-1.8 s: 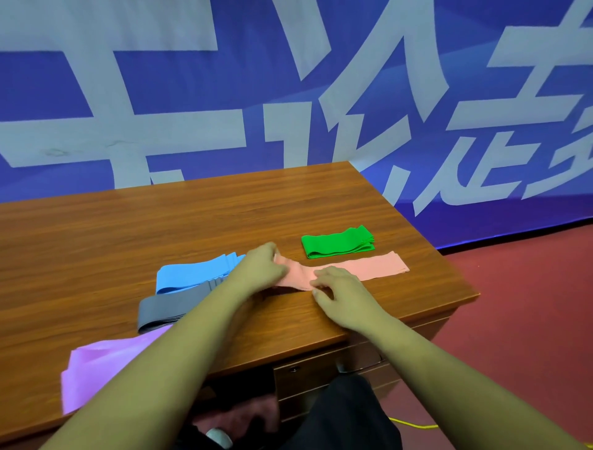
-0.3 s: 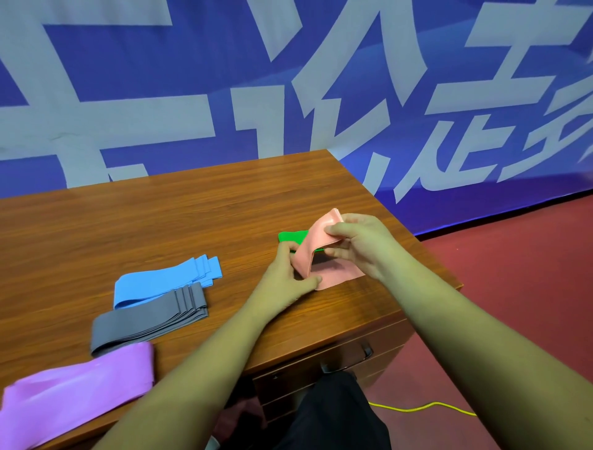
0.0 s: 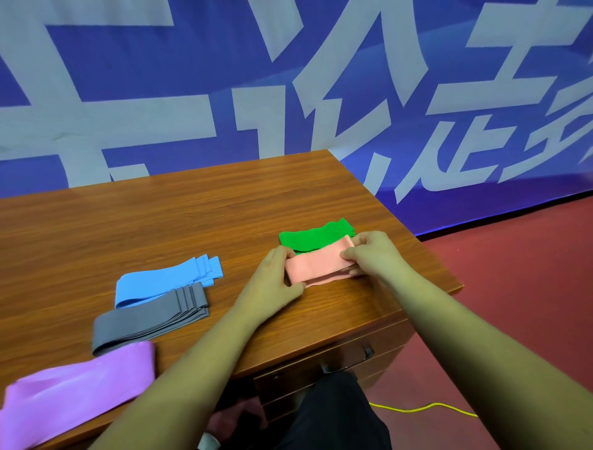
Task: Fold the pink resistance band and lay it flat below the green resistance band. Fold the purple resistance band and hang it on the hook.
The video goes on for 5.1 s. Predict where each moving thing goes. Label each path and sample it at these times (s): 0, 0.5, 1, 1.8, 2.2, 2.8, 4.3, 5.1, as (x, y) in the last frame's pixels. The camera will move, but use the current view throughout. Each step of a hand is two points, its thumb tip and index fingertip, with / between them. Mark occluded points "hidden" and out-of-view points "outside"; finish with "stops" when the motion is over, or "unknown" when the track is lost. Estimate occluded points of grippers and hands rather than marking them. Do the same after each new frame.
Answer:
pink resistance band: (322, 263) (323, 267) (326, 270) (307, 285) stops
purple resistance band: (78, 392) (78, 392) (78, 392) (78, 392) (54, 401) (55, 401) (72, 393) (97, 382)
left hand: (304, 283)/(298, 256) (305, 285)/(303, 261) (301, 283)/(302, 264) (10, 383)/(10, 370) (31, 421)/(37, 378) (33, 417)/(38, 382) (23, 407)/(40, 383) (43, 418)/(70, 382)
right hand: (347, 254)/(347, 254) (354, 255)/(354, 248) (355, 253)/(357, 244) (45, 385)/(56, 353) (51, 410)/(55, 371) (55, 406)/(56, 365) (91, 407)/(93, 360) (129, 383)/(132, 336)

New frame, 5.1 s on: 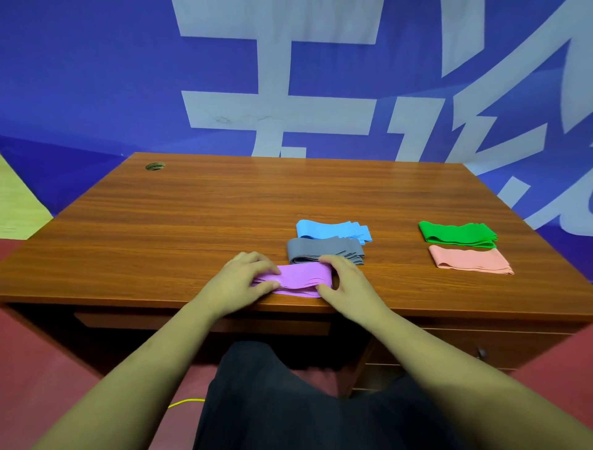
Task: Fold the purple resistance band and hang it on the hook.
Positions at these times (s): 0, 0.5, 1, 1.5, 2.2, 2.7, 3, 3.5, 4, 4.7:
purple resistance band: (296, 278) (291, 258) (294, 235) (312, 191) (330, 9) outside outside outside outside outside
left hand: (278, 283)/(280, 273) (303, 273)/(299, 229) (284, 227)/(294, 203) (305, 158)/(312, 145) outside outside outside outside outside outside
right hand: (318, 285)/(320, 257) (300, 259)/(292, 232) (297, 228)/(293, 195) (325, 153)/(321, 142) outside outside outside outside outside outside

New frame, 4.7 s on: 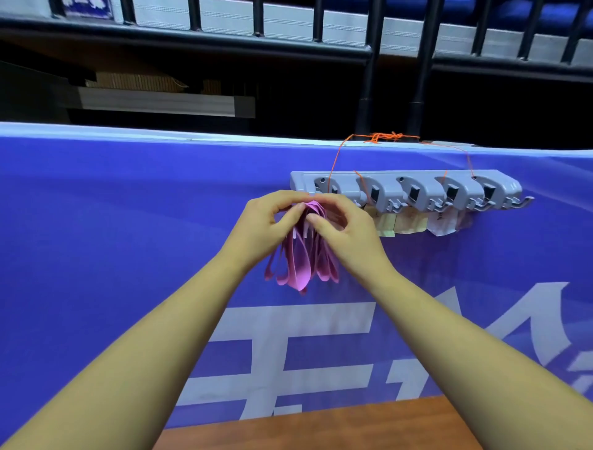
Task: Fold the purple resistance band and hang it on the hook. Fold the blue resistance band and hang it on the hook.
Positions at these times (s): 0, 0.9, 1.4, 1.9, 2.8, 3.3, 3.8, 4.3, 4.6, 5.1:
blue resistance band: outside outside outside outside outside outside outside (371, 408) (396, 348) (414, 291)
left hand: (301, 206)/(312, 196) (306, 211)/(310, 198) (271, 285)/(273, 278) outside outside outside outside/(354, 435) (408, 390)/(398, 372) (426, 362)/(412, 335) (449, 287)/(442, 271)
right hand: (315, 215)/(312, 199) (319, 207)/(315, 202) (352, 288)/(346, 274) outside outside outside (371, 447)/(371, 449) (410, 400)/(383, 375) (420, 363)/(412, 334) (462, 283)/(459, 278)

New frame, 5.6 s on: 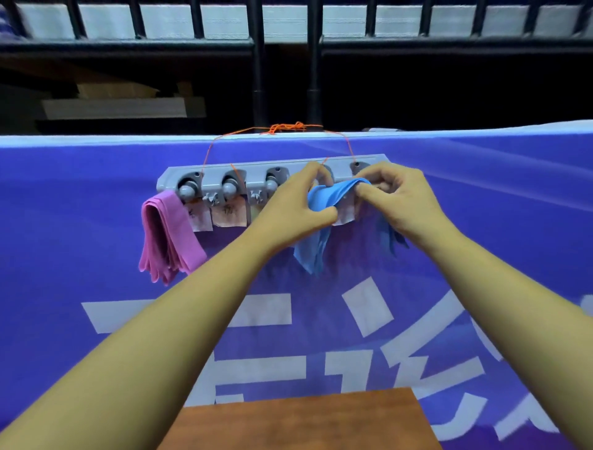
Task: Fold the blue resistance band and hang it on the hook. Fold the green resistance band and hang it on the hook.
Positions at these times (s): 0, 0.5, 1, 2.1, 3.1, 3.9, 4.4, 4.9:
blue resistance band: (334, 209) (350, 208) (350, 223) (345, 226) (349, 220) stops
green resistance band: outside outside outside outside outside outside outside (332, 437)
left hand: (333, 213)/(331, 190) (337, 206)/(344, 187) (335, 206)/(340, 185) (344, 192)/(352, 184) outside outside outside outside/(328, 418)
right hand: (357, 188)/(353, 186) (369, 193)/(359, 188) (367, 202)/(357, 191) (362, 189)/(354, 183) outside outside outside (333, 428)/(336, 422)

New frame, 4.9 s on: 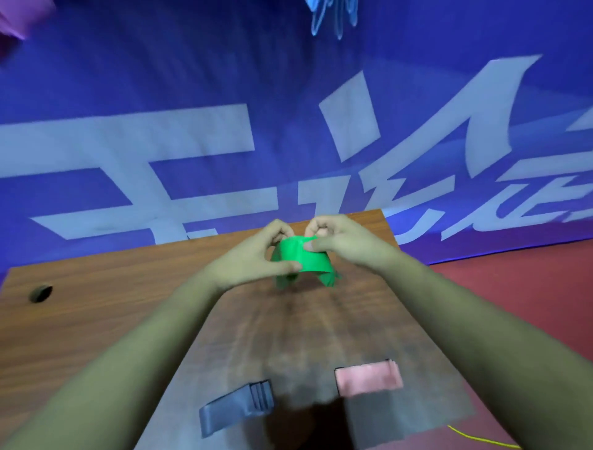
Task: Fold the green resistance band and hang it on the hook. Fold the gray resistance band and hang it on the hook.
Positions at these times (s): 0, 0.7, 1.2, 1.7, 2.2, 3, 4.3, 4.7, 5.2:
green resistance band: (304, 257) (179, 194) (150, 80) outside outside outside outside stops
left hand: (301, 270)/(299, 241) (181, 155)/(176, 139) (99, 79)/outside outside outside outside (101, 101)/(108, 99) (159, 317)/(159, 322) (184, 419)/(188, 414)
right hand: (305, 249)/(309, 243) (156, 180)/(177, 118) (142, 15)/outside outside outside outside (206, 92)/(219, 66) (241, 301)/(252, 287) (221, 405)/(223, 390)

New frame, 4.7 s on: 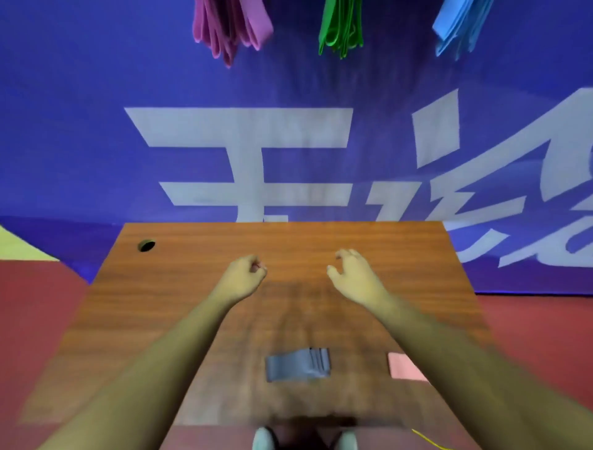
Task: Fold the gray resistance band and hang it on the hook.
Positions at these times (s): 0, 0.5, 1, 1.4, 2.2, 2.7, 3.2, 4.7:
gray resistance band: (297, 365) (297, 365) (289, 370) (285, 376) (305, 251) (317, 158) (311, 77) outside
left hand: (263, 269)/(261, 273) (258, 366)/(260, 365) (260, 374)/(268, 362) (270, 377)/(277, 362) (297, 256)/(294, 226) (314, 130)/(305, 117) (311, 83)/(308, 31) outside
right hand: (329, 268)/(336, 261) (291, 360)/(291, 351) (278, 374)/(276, 355) (280, 368)/(280, 362) (311, 236)/(313, 233) (318, 144)/(323, 127) (322, 30)/(327, 13) outside

